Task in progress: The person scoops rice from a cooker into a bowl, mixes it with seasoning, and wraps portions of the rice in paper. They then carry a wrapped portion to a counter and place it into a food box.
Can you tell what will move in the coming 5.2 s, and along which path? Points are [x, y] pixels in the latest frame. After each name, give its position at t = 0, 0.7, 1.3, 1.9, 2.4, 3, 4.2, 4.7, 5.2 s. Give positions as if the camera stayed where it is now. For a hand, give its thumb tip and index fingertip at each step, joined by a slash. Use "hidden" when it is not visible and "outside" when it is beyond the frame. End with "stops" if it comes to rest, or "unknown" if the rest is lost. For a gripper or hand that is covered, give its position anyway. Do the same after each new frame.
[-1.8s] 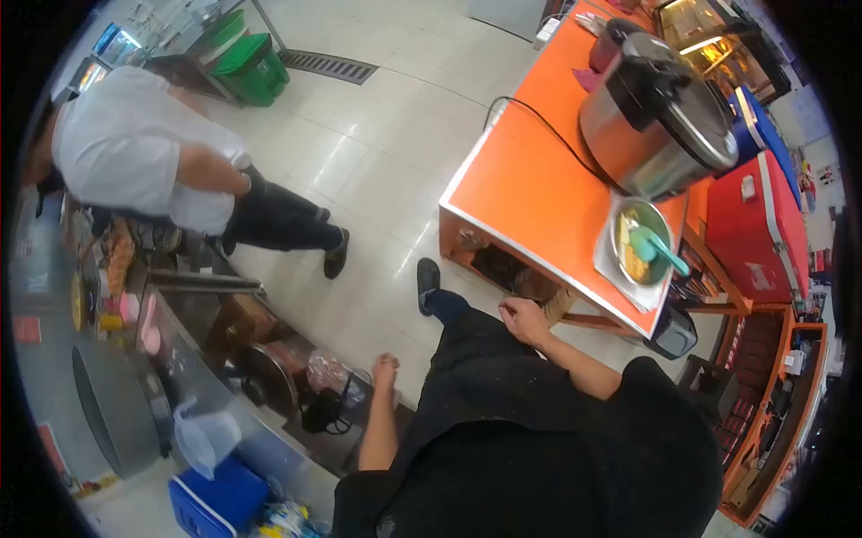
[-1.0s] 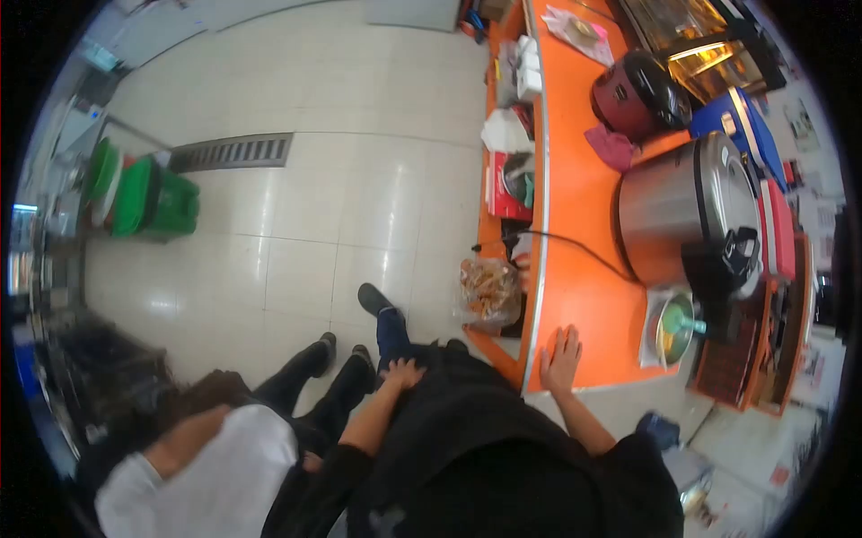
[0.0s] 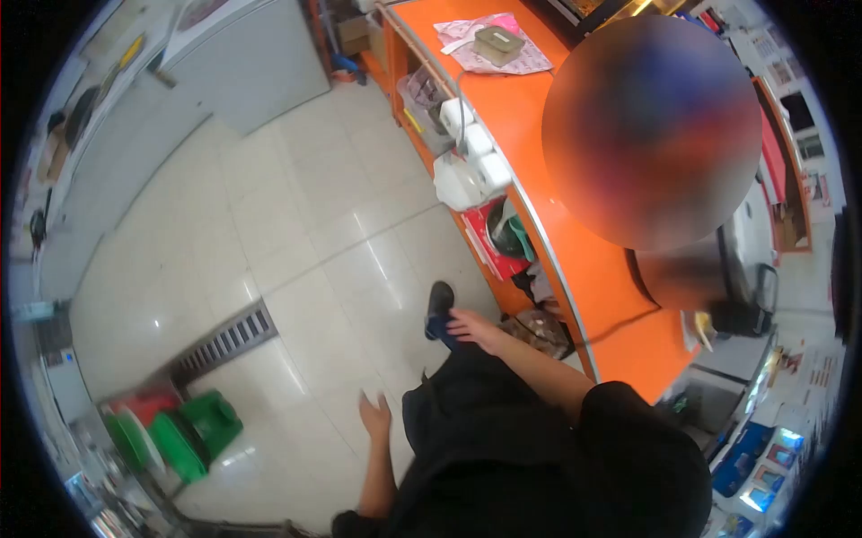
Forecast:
stainless steel mixing bowl: [508, 229] [458, 246] [388, 272] [481, 245] [552, 242] [555, 284] [332, 445] [298, 494] [221, 506]
teal plastic rice scoop: [519, 231] [465, 237] [388, 247] [504, 205] [637, 271] [644, 265] [315, 517] [218, 527] [194, 534]
white rice paddle: hidden hidden [343, 256] [450, 178] [550, 185] [594, 207] [384, 501] [325, 536] outside
left hand: [382, 394]/[360, 390] [379, 360]/[363, 345] [362, 268]/[356, 270] [469, 196]/[461, 193] [563, 204]/[553, 197] [585, 217]/[576, 225] [364, 490]/[364, 483] [313, 528]/[318, 527] outside
right hand: [454, 310]/[450, 314] [513, 263]/[514, 267] [415, 313]/[417, 305] [561, 269]/[597, 272] [628, 311]/[630, 315] [617, 318]/[639, 298] [264, 484]/[294, 518] [192, 492]/[203, 513] [175, 511]/[177, 524]

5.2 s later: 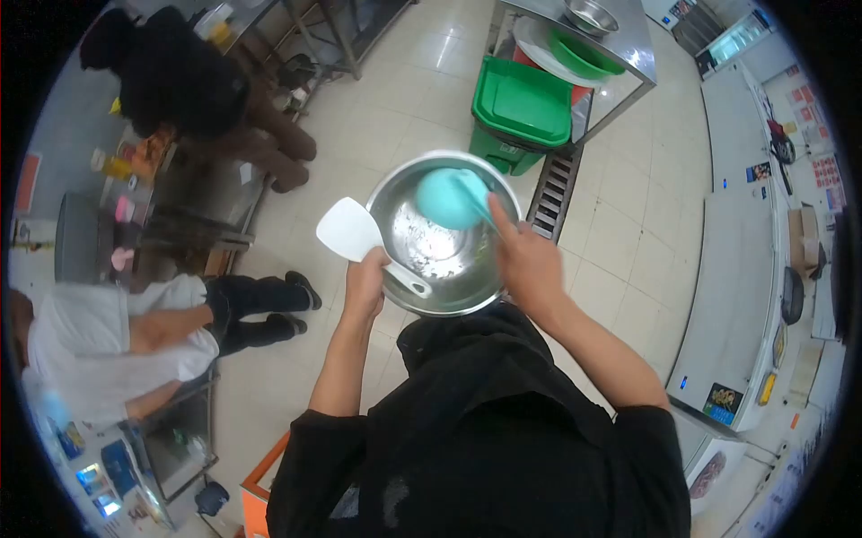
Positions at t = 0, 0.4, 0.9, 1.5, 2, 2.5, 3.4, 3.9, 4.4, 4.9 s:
stainless steel mixing bowl: [442, 234] [513, 176] [546, 157] [523, 108] [497, 69] [497, 81] [499, 67] [463, 77] [548, 57] [575, 62]
teal plastic rice scoop: [455, 199] [507, 150] [576, 163] [522, 88] [531, 77] [512, 65] [520, 55] [551, 79] [554, 81] [565, 96]
white rice paddle: [360, 238] [429, 154] [483, 113] [469, 67] [447, 39] [445, 50] [439, 36] [422, 74] [539, 67] [565, 72]
left hand: [385, 256]/[387, 246] [452, 176]/[451, 171] [495, 128]/[496, 125] [480, 82]/[486, 90] [458, 50]/[463, 58] [455, 62]/[458, 69] [452, 49]/[455, 56] [438, 79]/[433, 81] [538, 62]/[541, 50] [560, 61]/[574, 61]
right hand: [509, 250]/[495, 201] [555, 191]/[534, 152] [602, 181]/[576, 166] [559, 106]/[531, 81] [572, 98]/[539, 73] [551, 92]/[526, 68] [551, 69]/[538, 53] [551, 98]/[556, 105] [561, 95]/[567, 98] [567, 112]/[571, 107]

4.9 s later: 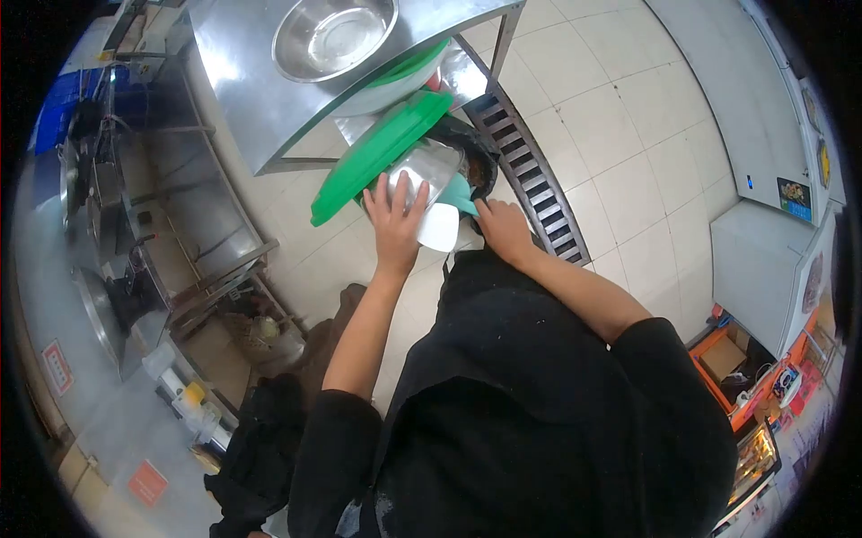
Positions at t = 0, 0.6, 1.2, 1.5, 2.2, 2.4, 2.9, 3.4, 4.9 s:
stainless steel mixing bowl: [426, 176] [435, 165] [430, 170] [392, 228] [486, 438] [524, 475] [545, 503] [592, 513] [654, 509]
teal plastic rice scoop: [459, 195] hidden hidden hidden [440, 438] [482, 489] [513, 517] [575, 519] [655, 508]
white rice paddle: [439, 227] [449, 224] [450, 221] [433, 238] [514, 451] [561, 473] [622, 500] [620, 501] [671, 507]
left hand: [414, 209]/[426, 186] [427, 207]/[438, 183] [436, 199]/[426, 172] [420, 234]/[405, 212] [515, 445]/[509, 443] [556, 469]/[553, 466] [610, 501]/[608, 500] [606, 508]/[605, 502] [662, 511]/[663, 503]
right hand: [484, 221]/[480, 205] [469, 201]/[461, 186] [480, 206]/[476, 203] [456, 208]/[454, 201] [452, 428]/[447, 422] [490, 482]/[483, 478] [520, 509]/[518, 505] [570, 520]/[568, 516] outside

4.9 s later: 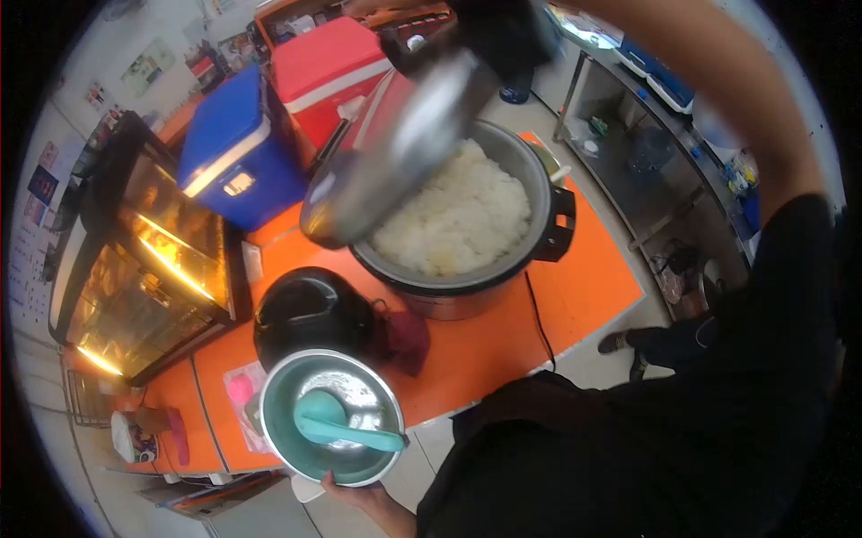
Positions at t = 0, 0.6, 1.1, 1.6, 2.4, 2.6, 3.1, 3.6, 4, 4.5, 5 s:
stainless steel mixing bowl: [331, 417] [326, 407] [322, 398] [360, 360] [422, 379] [416, 378] [412, 382] [410, 384] [402, 380] [391, 376] [390, 376]
teal plastic rice scoop: [330, 421] [322, 413] [314, 405] [400, 179] [473, 187] [473, 200] [487, 223] [462, 217] [478, 208] [479, 166] [478, 173]
white rice paddle: [307, 488] [303, 483] [299, 479] [301, 434] [361, 427] [359, 429] [360, 434] [355, 438] [337, 437] [320, 423] [321, 426]
large silver rice cooker lid: [400, 145] [319, 154] [257, 166] stops

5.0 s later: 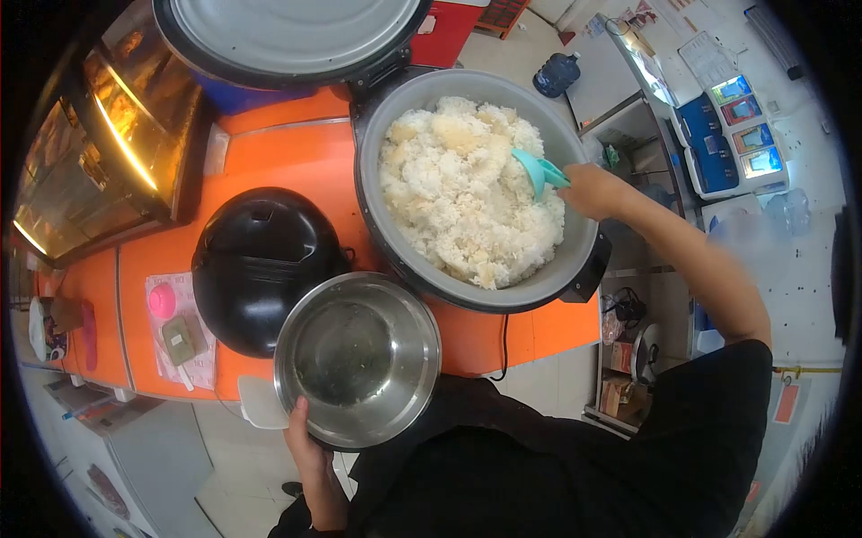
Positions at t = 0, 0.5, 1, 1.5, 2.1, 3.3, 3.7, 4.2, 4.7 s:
stainless steel mixing bowl: [357, 360] [358, 364] [371, 376] [383, 376] [362, 361] [371, 356] [380, 357] [419, 363] [400, 398]
teal plastic rice scoop: [539, 171] [552, 218] [586, 192] [556, 190] [543, 188] [538, 203] [580, 177] [470, 303] [489, 342]
white rice paddle: [263, 403] [260, 401] [258, 431] [263, 432] [246, 428] [250, 410] [250, 419] [286, 414] [275, 447]
left hand: [294, 401]/[308, 383] [294, 399]/[300, 380] [296, 430]/[306, 397] [307, 430]/[318, 397] [286, 422]/[300, 389] [289, 407]/[305, 378] [290, 415]/[308, 378] [340, 416]/[353, 372] [326, 447]/[338, 403]
right hand: [562, 194]/[574, 192] [575, 237]/[579, 246] [609, 225]/[607, 235] [592, 219]/[593, 219] [594, 225]/[591, 205] [581, 222]/[576, 229] [611, 211]/[602, 224] [554, 327]/[558, 299] [553, 387]/[563, 361]

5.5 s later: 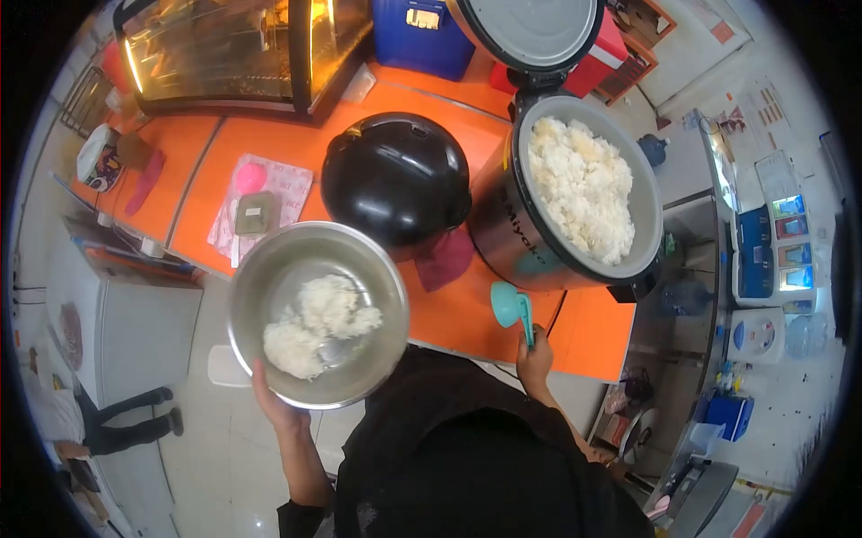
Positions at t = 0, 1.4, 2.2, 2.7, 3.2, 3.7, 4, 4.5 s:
stainless steel mixing bowl: [318, 315] [334, 319] [344, 315] [422, 349] [388, 293] [378, 288] stops
teal plastic rice scoop: [510, 307] [624, 365] stops
white rice paddle: [230, 366] [301, 384] [305, 383] [363, 367] [332, 317] [368, 301] [342, 295] [312, 276]
large silver rice cooker lid: [529, 27] [618, 82] [708, 288] stops
small green seasoning container: [256, 214] [256, 214] [256, 214] [529, 374] [472, 354] [368, 338] [349, 323] [339, 301]
translucent square container lid: [253, 213] [253, 213] [253, 213] [529, 376] [471, 355] [374, 337] [356, 327] [441, 312]
left hand: [255, 361]/[273, 338] [318, 366]/[323, 347] [333, 365]/[327, 352] [390, 374]/[371, 358] [355, 311]/[352, 309] [365, 306]/[393, 311] [349, 305]/[376, 300] [317, 285]/[342, 280]
right hand: [525, 337]/[534, 326] [599, 76]/[613, 61] [446, 254]/[458, 222] [497, 337]/[531, 307] [475, 328]/[501, 299] [389, 372]/[397, 300] [385, 369]/[397, 283] [465, 324]/[512, 305]

